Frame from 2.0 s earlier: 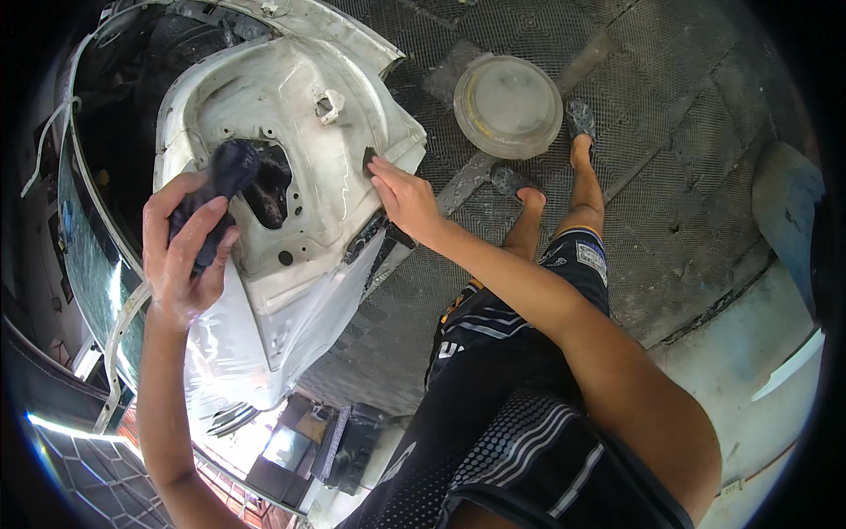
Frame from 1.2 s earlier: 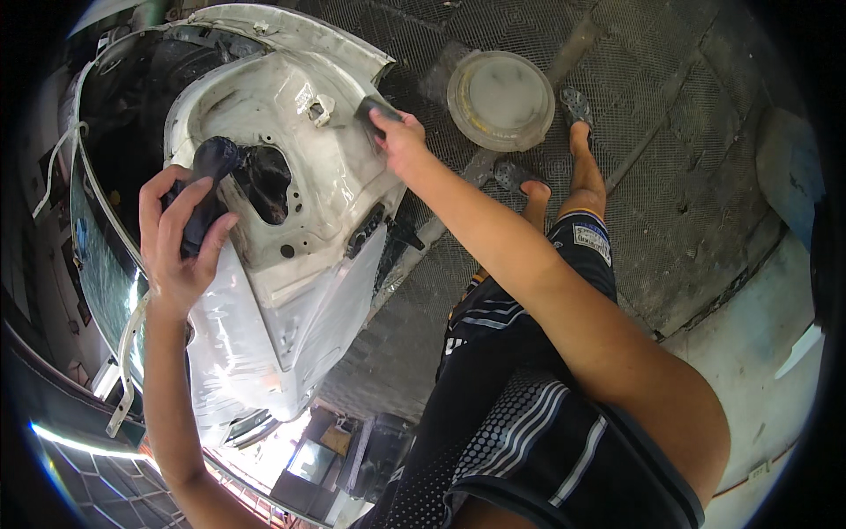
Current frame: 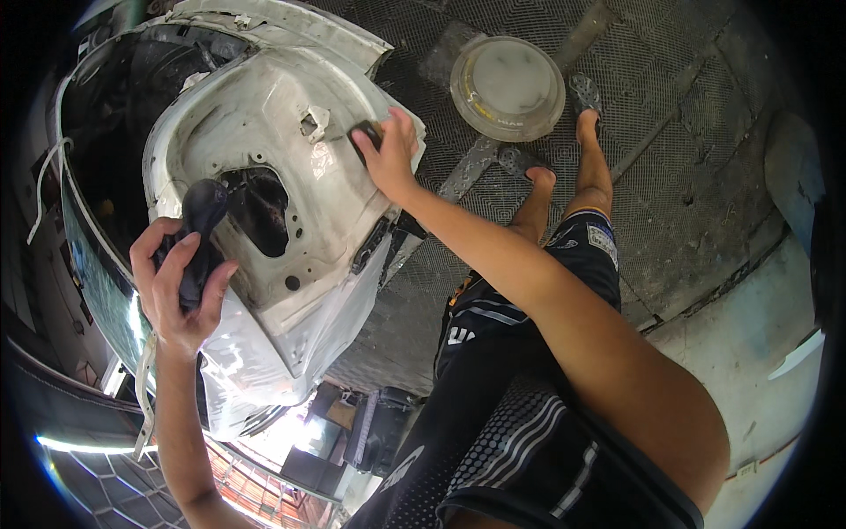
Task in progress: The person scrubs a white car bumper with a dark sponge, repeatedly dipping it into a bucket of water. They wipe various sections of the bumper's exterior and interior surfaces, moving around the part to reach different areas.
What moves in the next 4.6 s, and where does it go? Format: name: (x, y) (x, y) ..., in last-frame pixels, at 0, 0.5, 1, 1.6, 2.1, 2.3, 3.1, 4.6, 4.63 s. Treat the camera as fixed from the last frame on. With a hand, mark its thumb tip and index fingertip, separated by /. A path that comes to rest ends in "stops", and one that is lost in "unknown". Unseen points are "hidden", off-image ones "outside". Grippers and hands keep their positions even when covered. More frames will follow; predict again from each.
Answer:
dark blue cloth: (196, 238) (195, 226) (220, 223) (229, 97) (172, 193) (160, 220) (169, 210) (164, 230) (163, 235)
black and yellow sanding sponge: (366, 138) (333, 66) (341, 90) (289, 67) (328, 83) (295, 47) (310, 35) (446, 83) (466, 89)
left hand: (230, 256)/(187, 227) (233, 263)/(188, 234) (232, 255)/(205, 240) (219, 112)/(215, 96) (192, 193)/(161, 171) (181, 231)/(131, 208) (191, 232)/(144, 204) (191, 239)/(132, 217) (192, 244)/(130, 223)
right hand: (351, 124)/(379, 112) (322, 75)/(347, 65) (328, 88)/(355, 83) (275, 84)/(295, 66) (310, 85)/(328, 73) (283, 54)/(307, 46) (296, 47)/(317, 44) (424, 81)/(438, 77) (450, 85)/(464, 86)

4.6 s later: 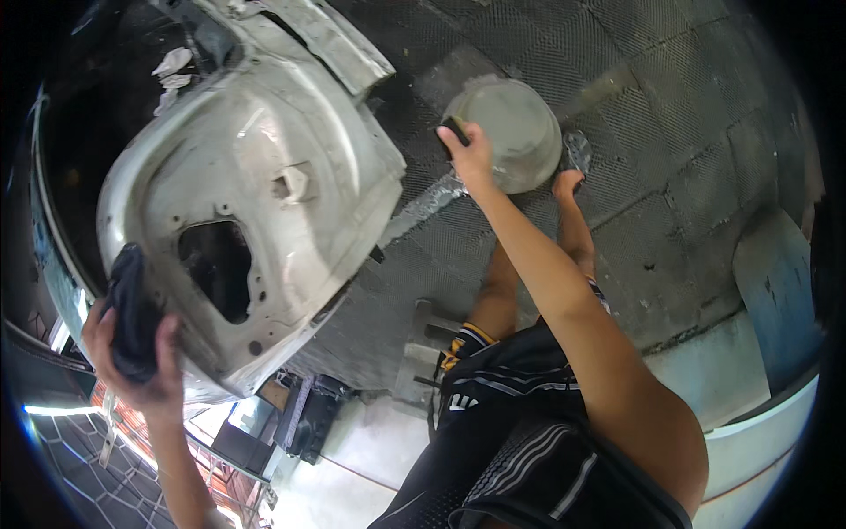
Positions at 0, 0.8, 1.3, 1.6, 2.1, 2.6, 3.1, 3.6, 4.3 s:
dark blue cloth: (132, 315) (485, 109) (488, 151) (356, 141) (249, 130) (223, 126) (126, 281) (106, 275) (106, 276)
black and yellow sanding sponge: (453, 135) (526, 111) (517, 121) (483, 112) (399, 98) (279, 96) (318, 129) (332, 228) (331, 227)
left hand: (160, 317)/(99, 311) (493, 115)/(479, 104) (494, 152)/(484, 139) (372, 111)/(355, 121) (270, 112)/(245, 132) (238, 113)/(217, 124) (149, 274)/(123, 264) (118, 279)/(95, 250) (115, 277)/(93, 252)
right hand: (438, 128)/(453, 129) (521, 113)/(529, 111) (512, 119)/(517, 109) (360, 101)/(356, 78) (321, 113)/(328, 83) (294, 123)/(288, 82) (317, 154)/(318, 109) (333, 244)/(345, 206) (320, 246)/(332, 206)

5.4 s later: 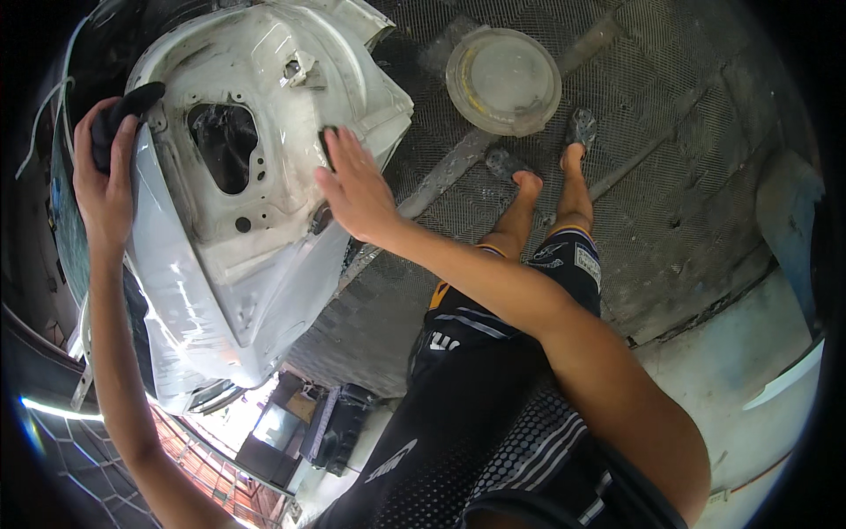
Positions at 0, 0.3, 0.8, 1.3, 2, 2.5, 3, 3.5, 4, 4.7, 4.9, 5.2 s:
dark blue cloth: (116, 124) (118, 110) (116, 134) (116, 121) (115, 125) (115, 126) (112, 134) (113, 150) (120, 151) stops
black and yellow sanding sponge: (328, 143) (381, 101) (367, 129) (372, 128) (413, 90) (378, 103) (401, 81) (364, 114) (360, 108) (372, 106) (337, 33) (329, 46)
left hand: (125, 121)/(114, 102) (122, 114)/(116, 93) (115, 138)/(111, 118) (115, 125)/(110, 102) (115, 129)/(108, 108) (117, 131)/(110, 109) (114, 139)/(107, 118) (107, 159)/(98, 137) (113, 163)/(103, 135) (119, 165)/(108, 134) stops
right hand: (322, 170)/(334, 130) (357, 101)/(379, 95) (358, 130)/(377, 120) (358, 128)/(377, 113) (402, 78)/(406, 78) (354, 107)/(367, 101) (383, 76)/(391, 78) (348, 101)/(375, 107) (344, 103)/(373, 101) (366, 117)/(374, 89) (339, 37)/(336, 25) (326, 47)/(323, 30)

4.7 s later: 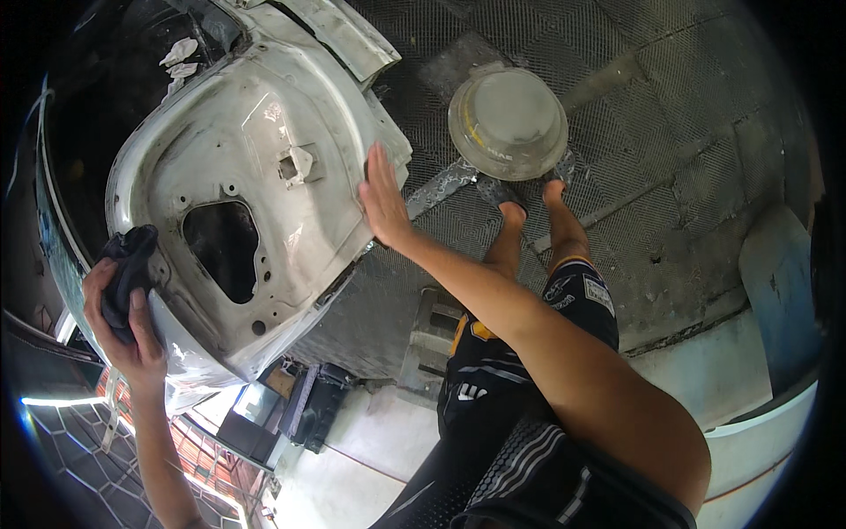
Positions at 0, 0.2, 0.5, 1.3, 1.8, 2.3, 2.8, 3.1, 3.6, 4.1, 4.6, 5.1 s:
dark blue cloth: (126, 275) (127, 276) (128, 276) (116, 263) (105, 250) (105, 244) (105, 239) (107, 237) (116, 254) (116, 249) (114, 286) (108, 315)
black and yellow sanding sponge: (369, 168) (334, 78) (325, 98) (382, 163) (405, 156) (338, 242) (329, 218) (320, 221) (288, 279) (286, 253) (315, 232) (314, 253)
left hand: (127, 293)/(104, 265) (127, 295)/(104, 267) (128, 294)/(105, 266) (115, 278)/(98, 247) (103, 269)/(87, 240) (110, 257)/(96, 227) (112, 251)/(96, 221) (113, 246)/(96, 214) (129, 256)/(108, 228) (128, 253)/(109, 223) (128, 264)/(108, 248) (123, 303)/(95, 310)
right hand: (362, 182)/(372, 145) (336, 87)/(333, 63) (321, 102)/(319, 74) (375, 168)/(390, 155) (400, 158)/(401, 150) (334, 265)/(347, 222) (323, 244)/(332, 201) (319, 255)/(322, 205) (295, 304)/(286, 266) (299, 272)/(285, 235) (322, 263)/(310, 227) (326, 269)/(312, 250)

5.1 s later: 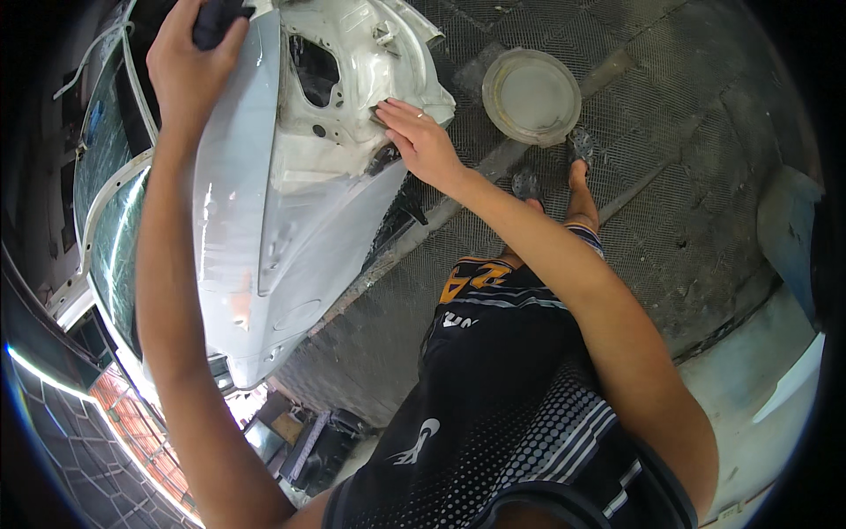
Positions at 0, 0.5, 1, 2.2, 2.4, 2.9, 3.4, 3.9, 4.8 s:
dark blue cloth: (218, 19) (358, 167) (246, 200) (196, 102) (199, 91) (203, 96) (202, 94) (211, 85) (582, 117)
black and yellow sanding sponge: (379, 115) (359, 127) (337, 141) (359, 121) (350, 71) (341, 138) (374, 131) (426, 108) (637, 73)
left hand: (236, 20)/outside (327, 184)/(340, 143) (246, 168)/(241, 156) (194, 62)/(187, 65) (184, 59)/(182, 60) (186, 68)/(183, 66) (185, 68)/(181, 68) (191, 60)/(186, 56) (594, 79)/(558, 49)
right hand: (387, 134)/(377, 112) (341, 168)/(344, 125) (329, 173)/(343, 129) (360, 145)/(354, 116) (350, 87)/(350, 63) (337, 157)/(342, 122) (379, 164)/(372, 133) (424, 120)/(425, 107) (662, 65)/(635, 61)

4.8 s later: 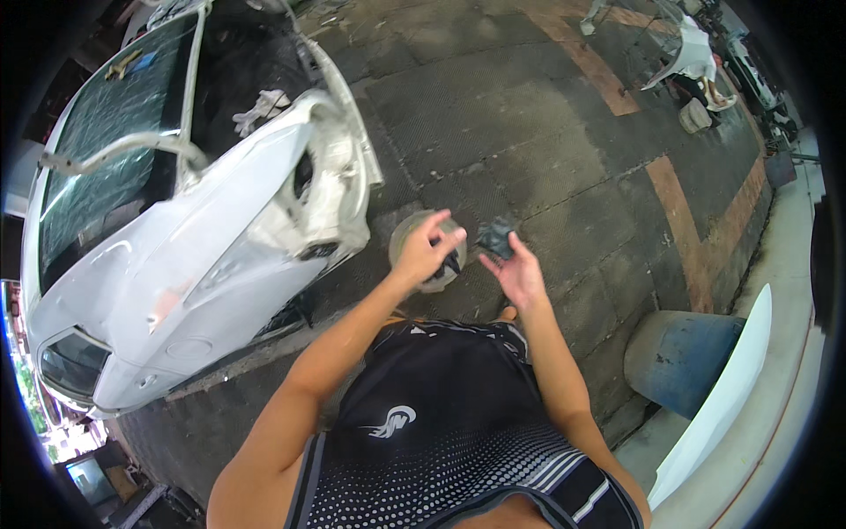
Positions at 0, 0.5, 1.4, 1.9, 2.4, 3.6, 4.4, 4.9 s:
dark blue cloth: (448, 261) (588, 228) (516, 151) (438, 194) (439, 219) (412, 221) (255, 187) (254, 192)
black and yellow sanding sponge: (496, 238) (601, 201) (471, 118) (406, 214) (452, 244) (400, 243) (257, 235) (274, 249)
left hand: (461, 237)/(449, 216) (589, 196)/(589, 202) (472, 130)/(467, 132) (401, 237)/(400, 236) (449, 239)/(452, 246) (406, 249)/(395, 254) (259, 214)/(250, 239) (280, 228)/(270, 247)
right hand: (514, 233)/(498, 230) (600, 224)/(583, 218) (500, 126)/(491, 130) (414, 198)/(413, 199) (429, 230)/(431, 235) (415, 229)/(407, 240) (253, 207)/(247, 214) (257, 209)/(249, 215)

